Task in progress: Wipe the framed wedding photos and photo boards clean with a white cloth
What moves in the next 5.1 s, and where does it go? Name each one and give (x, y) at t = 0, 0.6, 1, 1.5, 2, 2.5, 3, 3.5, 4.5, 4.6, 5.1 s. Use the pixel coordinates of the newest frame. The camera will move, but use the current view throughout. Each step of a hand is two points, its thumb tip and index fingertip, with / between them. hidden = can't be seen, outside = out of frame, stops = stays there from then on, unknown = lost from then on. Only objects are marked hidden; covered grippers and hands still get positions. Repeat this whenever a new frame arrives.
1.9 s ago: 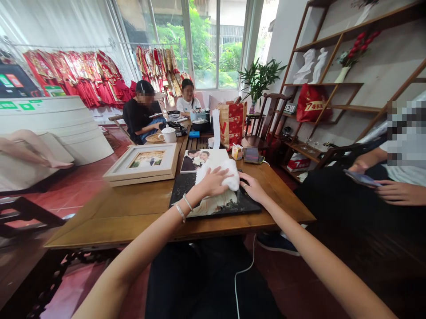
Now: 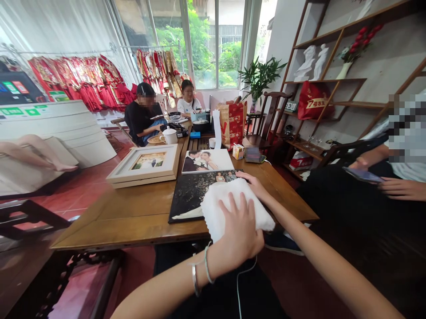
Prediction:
white cloth: (236, 208) (219, 177) (221, 207) (217, 183) (215, 179) (212, 190) (210, 176) (206, 205) (207, 207) (205, 198) (198, 180)
left hand: (261, 230)/(252, 200) (231, 190)/(234, 175) (232, 229)/(243, 204) (232, 194)/(233, 178) (225, 188)/(231, 180) (226, 205)/(231, 190) (218, 179)/(222, 175) (217, 221)/(228, 202) (219, 225)/(228, 202) (216, 212)/(224, 194) (207, 188)/(213, 177)

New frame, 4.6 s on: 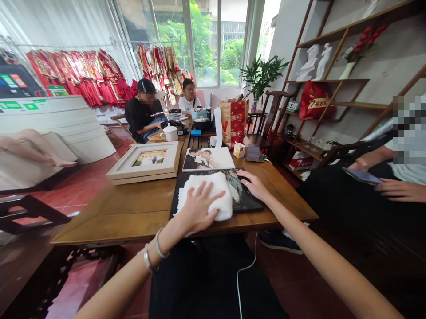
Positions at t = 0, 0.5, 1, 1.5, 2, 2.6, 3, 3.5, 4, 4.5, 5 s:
white cloth: (206, 196) (199, 178) (192, 201) (195, 178) (193, 190) (200, 177) (203, 190) (204, 180) (212, 191) (220, 181) (236, 206)
left hand: (216, 210)/(224, 193) (208, 186)/(214, 176) (202, 216)/(212, 198) (203, 184)/(210, 174) (203, 203)/(211, 189) (208, 182)/(213, 174) (215, 202)/(221, 188) (214, 186)/(219, 176) (222, 205)/(229, 190) (232, 188)/(234, 177) (253, 223)/(253, 199)

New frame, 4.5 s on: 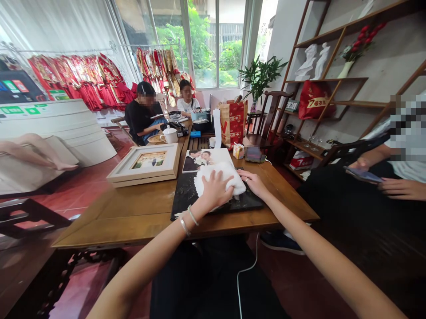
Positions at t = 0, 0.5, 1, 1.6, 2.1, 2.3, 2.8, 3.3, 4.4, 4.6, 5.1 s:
white cloth: (220, 182) (236, 207) (222, 183) (223, 191) (218, 189) (214, 208) (198, 178) (193, 206) (191, 189) (189, 207) (204, 192)
left hand: (232, 188)/(234, 177) (253, 224)/(253, 200) (239, 190)/(234, 177) (237, 202)/(236, 188) (229, 200)/(234, 187) (226, 226)/(235, 206) (206, 182)/(212, 175) (202, 218)/(211, 204) (197, 198)/(203, 187) (194, 222)/(204, 204) (211, 202)/(218, 189)

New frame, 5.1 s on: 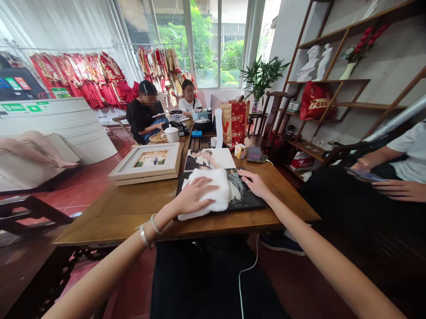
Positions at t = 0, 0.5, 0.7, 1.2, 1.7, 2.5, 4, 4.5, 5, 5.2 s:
white cloth: (205, 191) (222, 172) (228, 171) (223, 182) (224, 184) (234, 195) (221, 177) (216, 195) (207, 180) (202, 200)
left hand: (212, 201)/(219, 189) (229, 171)/(233, 167) (233, 168)/(236, 169) (232, 191)/(236, 183) (239, 191)/(236, 179) (248, 206)/(247, 191) (232, 187)/(234, 176) (226, 207)/(232, 191) (215, 189)/(219, 178) (212, 213)/(220, 196)

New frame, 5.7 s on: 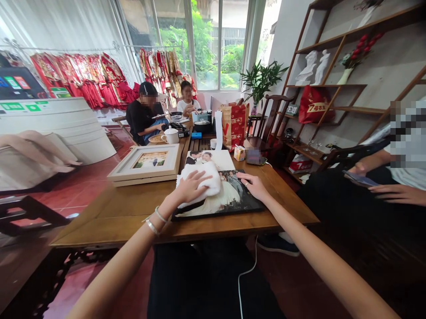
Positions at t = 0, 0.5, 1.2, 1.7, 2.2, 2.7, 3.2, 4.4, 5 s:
white cloth: (199, 181) (189, 198) (153, 209) (140, 214) stops
dark wedding photo board with white back and stand: (217, 193) (217, 193) (217, 193) (218, 192) (221, 189) (231, 158) (213, 172) (224, 195) (222, 196)
left hand: (207, 186)/(212, 178) (197, 208)/(204, 194) (158, 217)/(167, 202) (177, 232)/(189, 214) (216, 216)/(224, 194) (209, 188)/(210, 177) (206, 183)/(195, 175) (201, 220)/(188, 204) (196, 219)/(189, 206)
right hand: (241, 180)/(235, 177) (241, 180)/(234, 177) (239, 180)/(247, 167) (243, 182)/(244, 171) (250, 181)/(249, 170) (268, 174)/(264, 170) (256, 186)/(256, 178) (248, 186)/(251, 182) (244, 184)/(251, 184)

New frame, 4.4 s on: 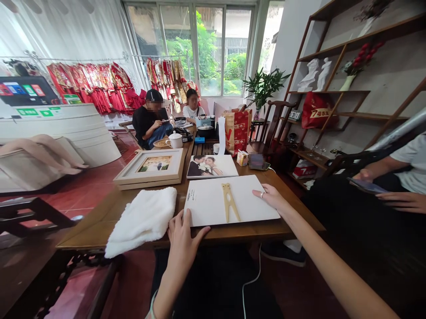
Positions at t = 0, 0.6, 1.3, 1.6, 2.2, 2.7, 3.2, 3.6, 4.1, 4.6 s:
white cloth: (142, 218) (142, 218) (145, 216) (160, 197) (194, 201) (196, 202) (199, 185) (200, 197) (202, 188) (206, 207)
left hand: (204, 224)/(192, 208) (199, 224)/(192, 210) (146, 233)/(155, 213) (150, 215)/(153, 206) (187, 222)/(201, 203) (201, 218)/(210, 200) (210, 198)/(212, 184) (210, 214)/(216, 196) (214, 199)/(213, 188) (218, 225)/(223, 206)
right hand: (251, 191)/(254, 187) (247, 189)/(254, 189) (243, 189)/(241, 181) stops

